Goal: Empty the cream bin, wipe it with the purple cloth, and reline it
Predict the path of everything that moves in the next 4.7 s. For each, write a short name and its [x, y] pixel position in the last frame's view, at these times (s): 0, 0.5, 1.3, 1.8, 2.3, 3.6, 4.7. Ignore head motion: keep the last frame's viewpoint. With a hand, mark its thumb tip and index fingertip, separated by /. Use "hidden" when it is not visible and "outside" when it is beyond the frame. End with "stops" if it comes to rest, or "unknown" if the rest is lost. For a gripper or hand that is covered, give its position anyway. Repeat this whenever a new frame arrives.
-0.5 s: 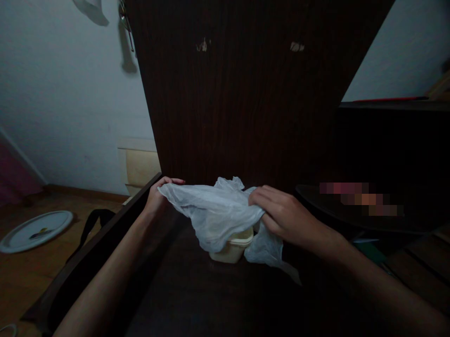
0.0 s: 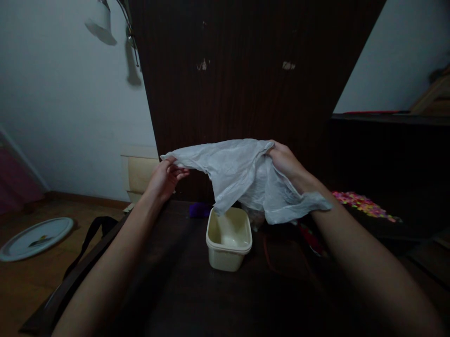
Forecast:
white plastic bag: [240, 175] [242, 208] [229, 216] [224, 209] [223, 190] [229, 216] [240, 217]
left hand: [177, 157]/[177, 160] [179, 174]/[175, 174] [185, 178]/[177, 173] [176, 172]/[178, 167] [176, 173]/[173, 166] [210, 197]/[209, 179] [233, 239]/[233, 243]
right hand: [258, 149]/[256, 149] [246, 185]/[251, 190] [229, 192]/[232, 194] [241, 211]/[242, 217] [263, 166]/[265, 169] [243, 259]/[233, 253] [246, 192]/[249, 197]

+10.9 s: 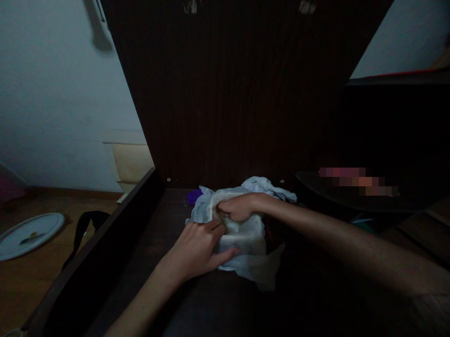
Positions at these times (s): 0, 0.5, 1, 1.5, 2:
white plastic bag: [240, 240] [242, 239] [239, 235] [237, 231] [235, 230]
left hand: [235, 249]/[221, 241] [235, 242]/[222, 238] [238, 255]/[229, 226] [220, 252]/[203, 214] [196, 230]/[204, 215]
right hand: [229, 218]/[225, 220] [242, 223]/[231, 230] [258, 261]/[262, 239] [275, 243]/[268, 241] [269, 208]/[261, 202]

